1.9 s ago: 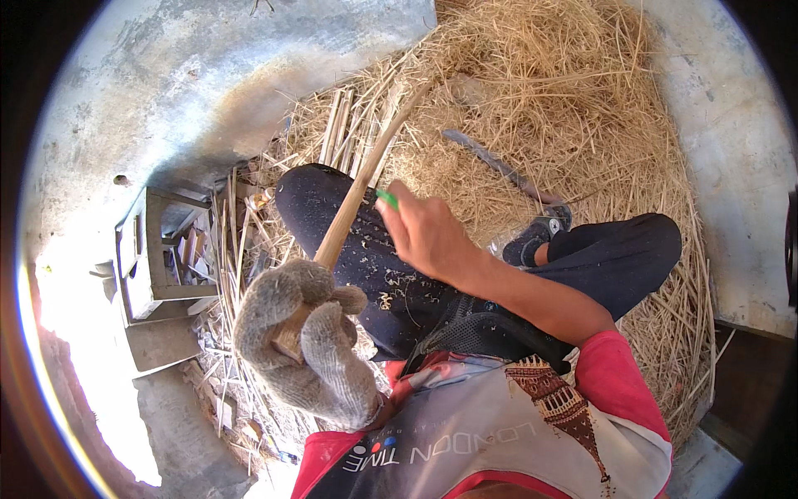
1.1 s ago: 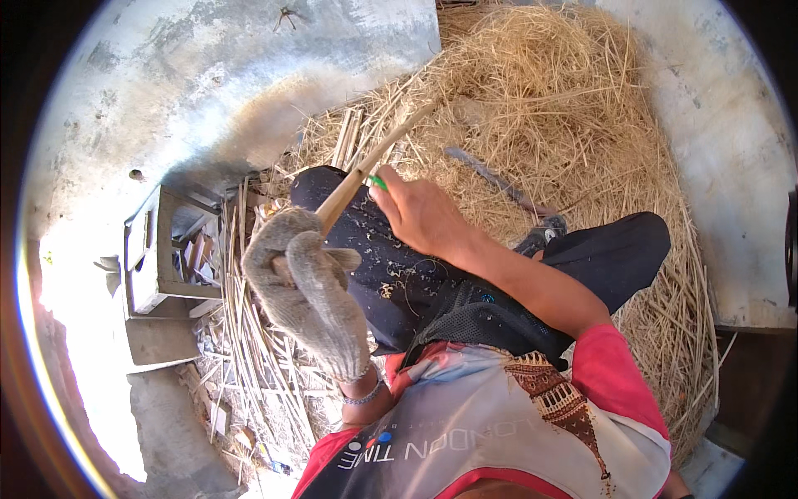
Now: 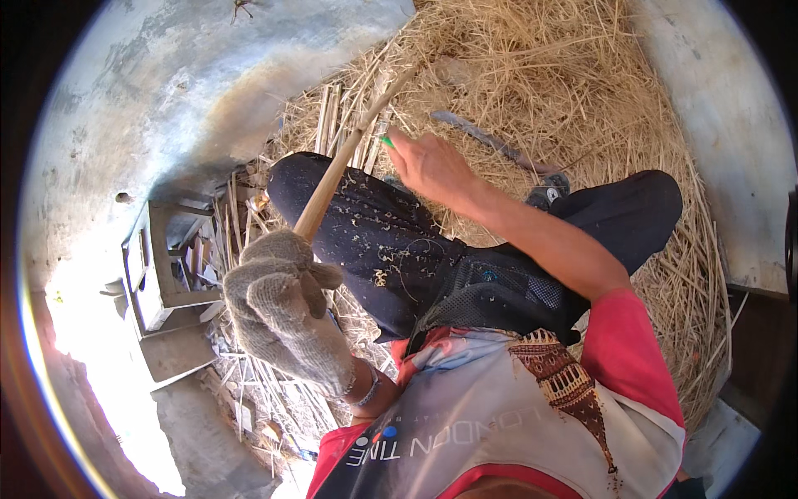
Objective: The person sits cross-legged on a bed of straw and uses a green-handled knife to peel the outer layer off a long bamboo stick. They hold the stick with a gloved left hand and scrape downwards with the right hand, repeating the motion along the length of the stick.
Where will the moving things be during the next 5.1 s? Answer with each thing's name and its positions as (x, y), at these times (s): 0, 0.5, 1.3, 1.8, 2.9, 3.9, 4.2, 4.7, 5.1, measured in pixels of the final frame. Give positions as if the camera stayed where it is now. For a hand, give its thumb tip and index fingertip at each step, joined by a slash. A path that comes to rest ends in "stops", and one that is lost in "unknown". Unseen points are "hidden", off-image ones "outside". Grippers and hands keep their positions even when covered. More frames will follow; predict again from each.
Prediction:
long bamboo stick: (337, 167) (321, 173) (304, 172) (310, 173) (322, 151) (330, 147) (342, 141) (333, 137) (341, 140)
green-handled knife: (385, 140) (347, 166) (346, 138) (344, 148) (371, 143) (420, 108) (370, 145) (379, 122) (452, 113)
left hand: (253, 281)/(285, 261) (222, 270)/(259, 263) (215, 267)/(246, 254) (219, 269)/(250, 263) (224, 275)/(283, 272) (229, 266)/(269, 263) (236, 276)/(279, 274) (225, 266)/(274, 269) (253, 268)/(306, 287)
right hand: (384, 157)/(392, 153) (357, 168)/(365, 160) (357, 156)/(360, 145) (367, 149)/(366, 136) (370, 157)/(378, 152) (422, 109)/(430, 115) (377, 146)/(382, 145) (393, 137)/(391, 128) (445, 118)/(457, 120)

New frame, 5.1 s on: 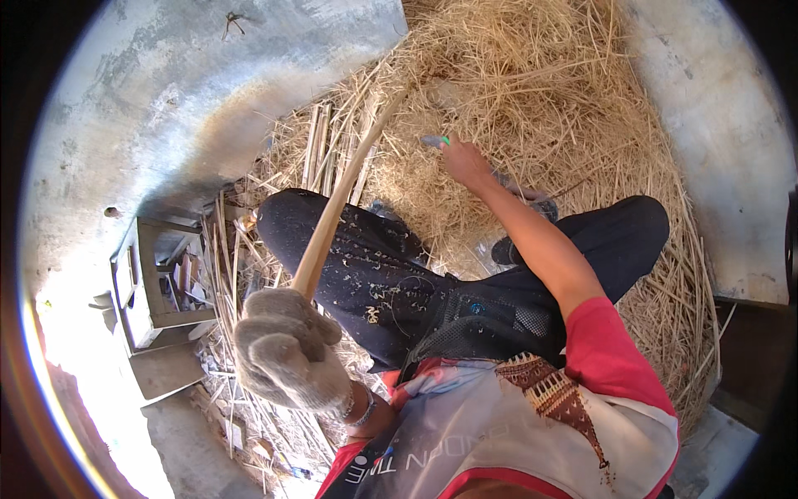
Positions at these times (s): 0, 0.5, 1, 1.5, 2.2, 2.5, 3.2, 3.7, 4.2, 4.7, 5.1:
long bamboo stick: (339, 196) (345, 212) (358, 205) (354, 203) (352, 210) (356, 208) (351, 225) (352, 232) (361, 228) (323, 235) (345, 233)
green-handled knife: (445, 140) (389, 177) (377, 193) (391, 156) (382, 187) (395, 183) (398, 261) (372, 302) (391, 238) (377, 206) (423, 220)
left hand: (258, 335)/(307, 343) (312, 365)/(330, 356) (318, 355)/(337, 353) (307, 348)/(329, 357) (380, 377)/(342, 365) (388, 377)/(345, 362) (379, 379)/(348, 361) (385, 369)/(349, 359) (384, 366)/(342, 349) (294, 330)/(281, 319) (326, 337)/(292, 314)
right hand: (439, 145)/(450, 146) (387, 195)/(397, 189) (385, 186)/(391, 182) (389, 163)/(398, 164) (385, 189)/(399, 187) (397, 195)/(410, 193) (392, 272)/(402, 264) (378, 307)/(392, 295) (384, 260)/(402, 254) (372, 234)/(386, 225) (419, 239)/(432, 230)

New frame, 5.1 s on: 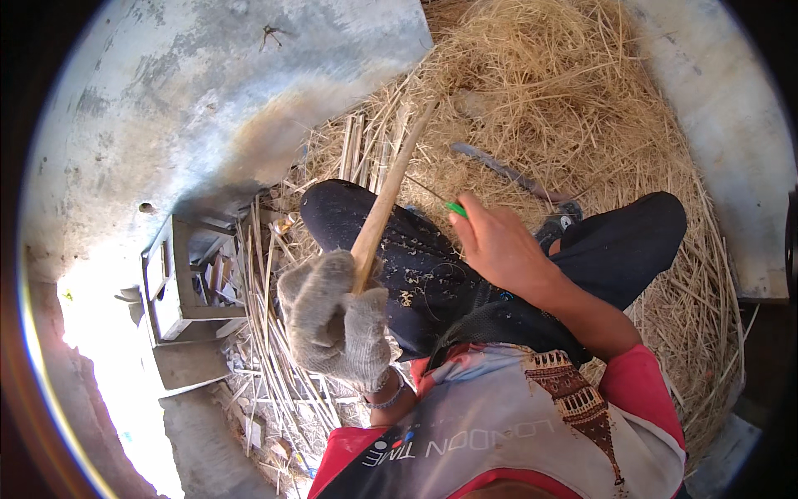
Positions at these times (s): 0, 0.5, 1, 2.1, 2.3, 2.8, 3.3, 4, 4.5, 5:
long bamboo stick: (388, 195) (393, 196) (392, 199) (385, 209) (381, 206) (364, 206) (365, 204) (380, 195) (384, 186) (375, 182)
green-handled knife: (453, 206) (403, 261) (396, 272) (416, 196) (394, 218) (382, 200) (406, 185) (425, 161) (406, 176) (419, 180)
left hand: (366, 286)/(337, 264) (362, 284)/(336, 268) (359, 272)/(340, 261) (334, 274)/(306, 257) (329, 280)/(305, 266) (324, 288)/(297, 271) (321, 282)/(292, 268) (324, 286)/(296, 266) (298, 278)/(280, 265) (286, 270)/(275, 265)
right hand: (449, 222)/(461, 216) (412, 280)/(423, 269) (406, 263)/(419, 253) (422, 211)/(431, 202) (401, 223)/(410, 215) (387, 219)/(401, 213) (399, 206)/(413, 203) (411, 172)/(423, 172) (406, 177)/(420, 175) (416, 184)/(424, 181)

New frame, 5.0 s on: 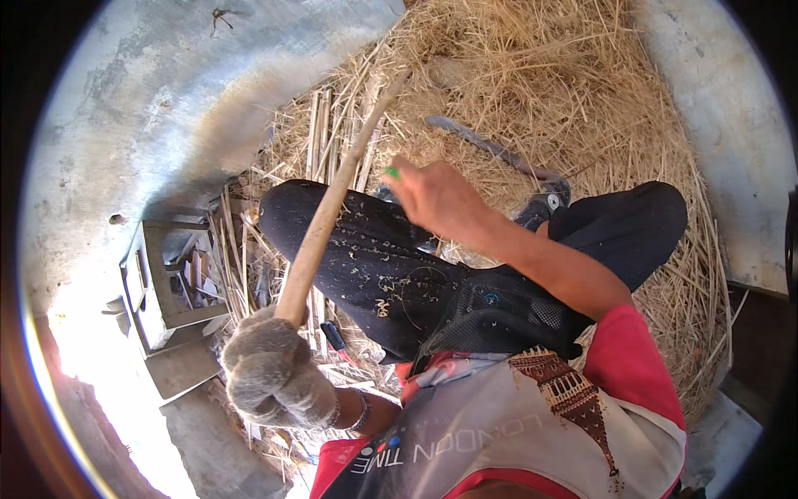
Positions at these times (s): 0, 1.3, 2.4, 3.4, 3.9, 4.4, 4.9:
long bamboo stick: (329, 206) (298, 192) (305, 189) (306, 206) (304, 233) (325, 239) (324, 239)
green-handled knife: (391, 172) (340, 155) (380, 122) (460, 120) (340, 219) (345, 284) (389, 177)
left hand: (237, 339)/(228, 323) (224, 297)/(221, 298) (238, 304)/(229, 305) (246, 336)/(235, 305) (281, 344)/(239, 314) (291, 355)/(245, 324) (292, 346)/(245, 316)
right hand: (388, 177)/(398, 172) (342, 164)/(351, 157) (394, 124)/(388, 121) (461, 137)/(461, 121) (352, 236)/(368, 228) (355, 280)/(371, 264) (387, 189)/(403, 183)

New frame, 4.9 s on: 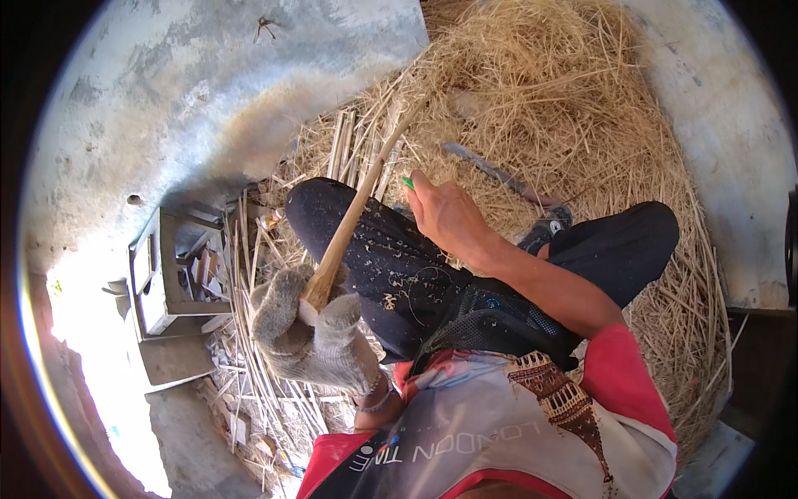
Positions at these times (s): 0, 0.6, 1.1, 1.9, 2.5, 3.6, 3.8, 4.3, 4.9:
long bamboo stick: (357, 206) (352, 196) (315, 207) (357, 211) (346, 212) (365, 201) (361, 202) (380, 200) (371, 193)
green-handled knife: (407, 182) (369, 230) (339, 215) (415, 194) (372, 209) (416, 161) (382, 187) (406, 177) (421, 163)
left hand: (316, 290)/(273, 269) (289, 288)/(264, 272) (241, 279)/(244, 277) (282, 282)/(293, 280) (281, 285)/(288, 280) (296, 293)/(295, 288) (295, 296)/(292, 298) (354, 308)/(331, 308) (317, 300)/(299, 300)
right hand: (405, 192)/(418, 189) (376, 226)/(388, 220) (343, 227)/(356, 215) (405, 222)/(419, 217) (378, 225)/(390, 217) (414, 168)/(421, 170) (385, 196)/(392, 187) (412, 187)/(419, 181) (418, 172)/(427, 173)

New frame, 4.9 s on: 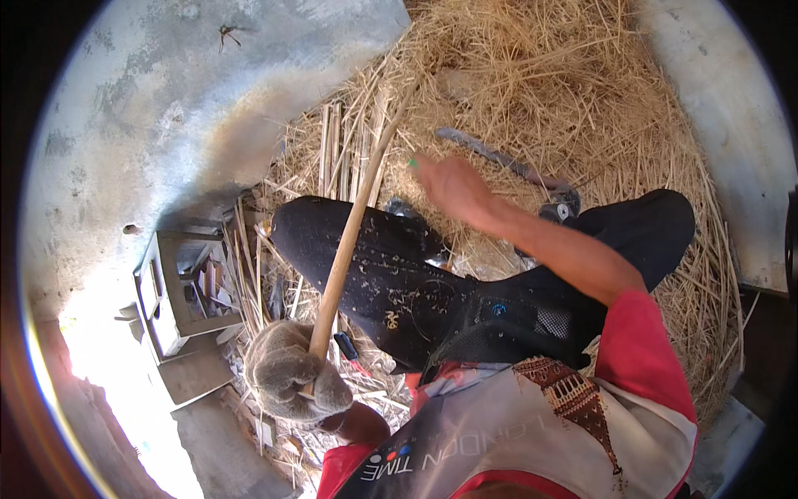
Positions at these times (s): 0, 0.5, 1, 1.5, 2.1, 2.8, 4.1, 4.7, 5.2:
long bamboo stick: (352, 225) (337, 217) (330, 223) (323, 222) (310, 217) (324, 227) (320, 219) (321, 236) (326, 239)
green-handled knife: (413, 162) (375, 163) (361, 169) (377, 164) (372, 152) (366, 198) (440, 120) (378, 196) (375, 220)
left hand: (310, 353)/(292, 352) (265, 340)/(263, 329) (262, 337)/(267, 321) (256, 337)/(262, 321) (232, 330)/(250, 316) (263, 342)/(275, 325) (248, 331)/(265, 314) (271, 338)/(276, 322) (298, 345)/(300, 331)
right hand: (409, 173)/(420, 173) (381, 176)/(387, 168) (371, 180)/(371, 174) (381, 181)/(389, 166) (380, 165)/(387, 167) (368, 205)/(375, 199) (436, 126)/(445, 117) (376, 204)/(393, 198) (373, 232)/(388, 222)

